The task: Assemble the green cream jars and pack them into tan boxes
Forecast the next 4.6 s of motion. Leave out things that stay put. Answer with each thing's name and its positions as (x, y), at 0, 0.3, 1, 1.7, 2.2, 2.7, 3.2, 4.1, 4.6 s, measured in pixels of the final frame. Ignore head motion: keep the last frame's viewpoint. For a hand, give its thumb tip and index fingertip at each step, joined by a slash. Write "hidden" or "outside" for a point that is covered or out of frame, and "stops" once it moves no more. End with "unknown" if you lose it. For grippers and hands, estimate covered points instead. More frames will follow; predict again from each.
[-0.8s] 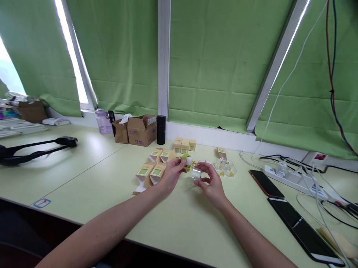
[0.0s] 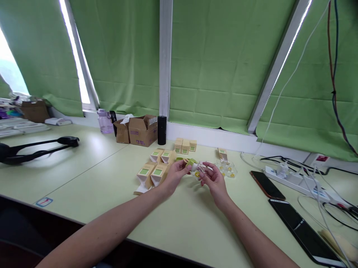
green cream jar with white inner cup: (192, 164) (193, 165) (194, 168) (194, 168) (195, 168) (196, 169) stops
left hand: (194, 166)/(194, 167) (196, 167)/(196, 168) (197, 170)/(195, 168) (198, 171)/(196, 165) (195, 167)/(195, 165) (196, 167)/(195, 167) (195, 167)/(195, 164) (199, 176)/(198, 162) (198, 177)/(197, 164)
right hand: (199, 172)/(203, 165) (199, 172)/(203, 164) (201, 173)/(203, 165) (199, 176)/(202, 165) (200, 175)/(202, 165) (200, 175)/(202, 165) (203, 172)/(204, 163) stops

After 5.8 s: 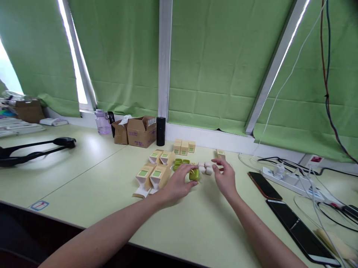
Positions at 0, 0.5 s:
green cream jar with white inner cup: (194, 174) (198, 189)
clear plastic jar shell: (195, 178) (198, 195)
left hand: (197, 184)/(199, 170) (199, 199)/(202, 187)
right hand: (213, 164)/(211, 161) (221, 159)/(219, 159)

